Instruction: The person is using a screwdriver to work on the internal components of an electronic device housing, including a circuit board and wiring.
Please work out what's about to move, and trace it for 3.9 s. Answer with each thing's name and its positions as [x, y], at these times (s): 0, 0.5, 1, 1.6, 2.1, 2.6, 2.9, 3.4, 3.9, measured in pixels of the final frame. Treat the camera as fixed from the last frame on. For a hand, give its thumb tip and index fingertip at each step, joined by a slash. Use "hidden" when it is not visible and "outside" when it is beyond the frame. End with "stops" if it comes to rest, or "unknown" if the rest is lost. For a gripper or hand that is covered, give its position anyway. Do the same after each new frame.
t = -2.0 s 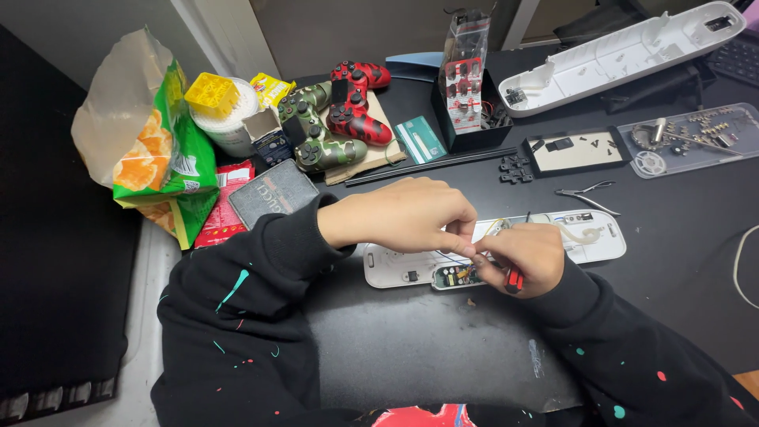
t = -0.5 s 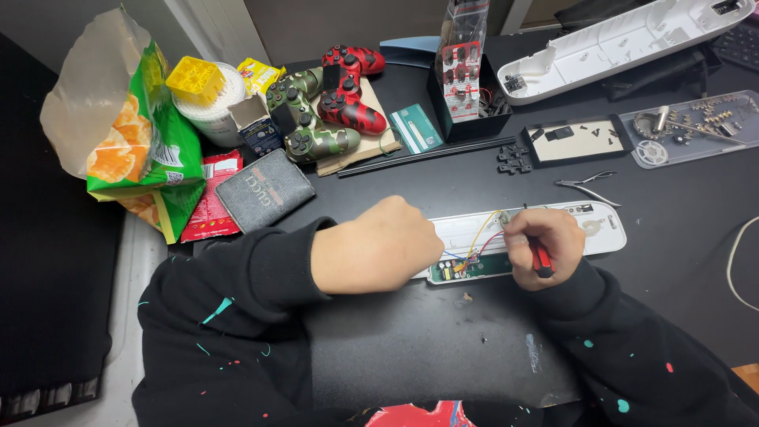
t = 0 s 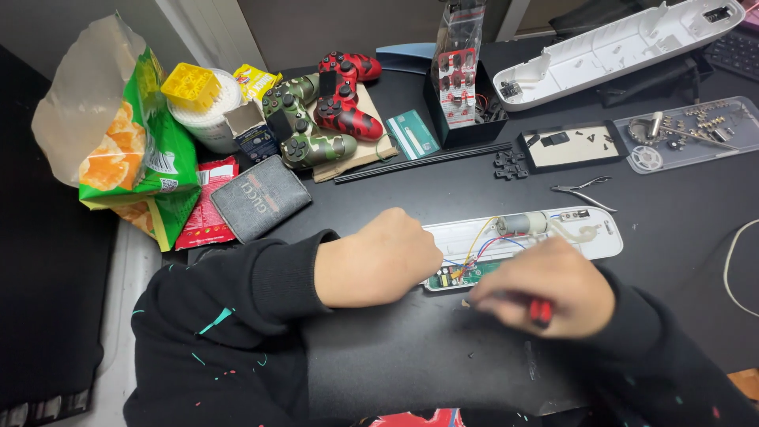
red and black screwdriver: [540, 311] [485, 357] [490, 333] [533, 213] [531, 211] [517, 213] [517, 212] [520, 212] [534, 219]
left hand: [405, 264]/[395, 272] [415, 250]/[411, 255] [420, 226]/[434, 229] [461, 254]/[463, 249] [462, 257]/[469, 252] [463, 254]/[472, 253] [464, 253]/[474, 256] [458, 244]/[462, 241] [479, 210]/[480, 207]
right hand: [485, 304]/[469, 298] [493, 349]/[482, 338] [476, 320]/[483, 314] [504, 198]/[493, 194] [507, 194]/[498, 187] [501, 199]/[494, 194] [501, 198]/[494, 194] [501, 191]/[493, 186] [512, 189]/[498, 187]

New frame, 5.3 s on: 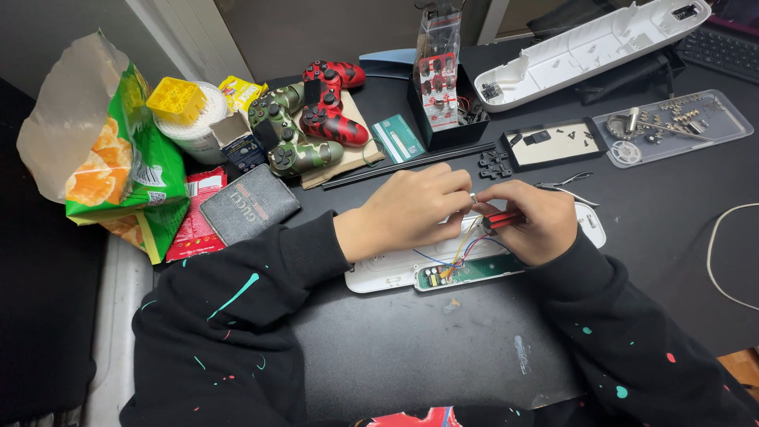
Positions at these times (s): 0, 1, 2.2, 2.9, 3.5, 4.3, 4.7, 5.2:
red and black screwdriver: [503, 219] [506, 214] [511, 213] [513, 215] [510, 217] [510, 211] [535, 207] [532, 208]
small black electronic component: [473, 198] [476, 197] [478, 194] [477, 195] [476, 196] [472, 193] [442, 170] [443, 175]
left hand: [458, 210]/[456, 210] [456, 200]/[458, 198] [464, 199]/[465, 200] [465, 201]/[463, 200] [466, 198]/[475, 190] [461, 196]/[467, 188] [432, 174]/[434, 168] [434, 176]/[434, 176]
right hand: [482, 206]/[479, 197] [482, 201]/[482, 196] [483, 197]/[485, 193] [485, 198]/[484, 194] [482, 201]/[482, 196] [482, 194]/[480, 189] [505, 180]/[497, 184] [502, 179]/[491, 192]

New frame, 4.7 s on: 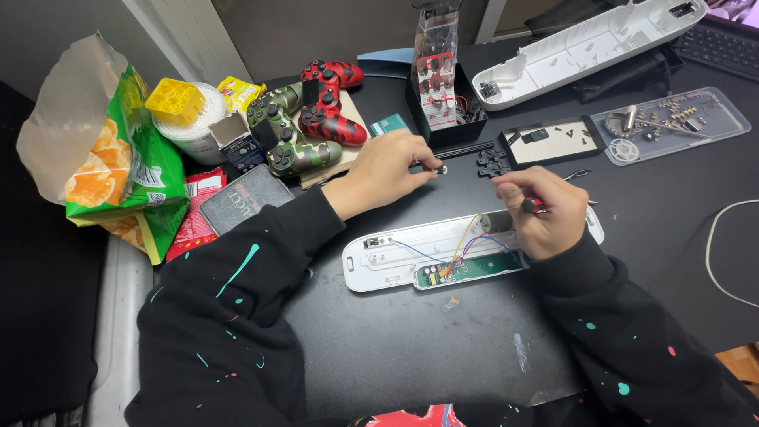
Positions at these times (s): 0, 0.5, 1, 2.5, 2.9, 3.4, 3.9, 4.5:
right hand: [503, 179]/[496, 183] [501, 178]/[490, 191] [495, 182]/[488, 194] stops

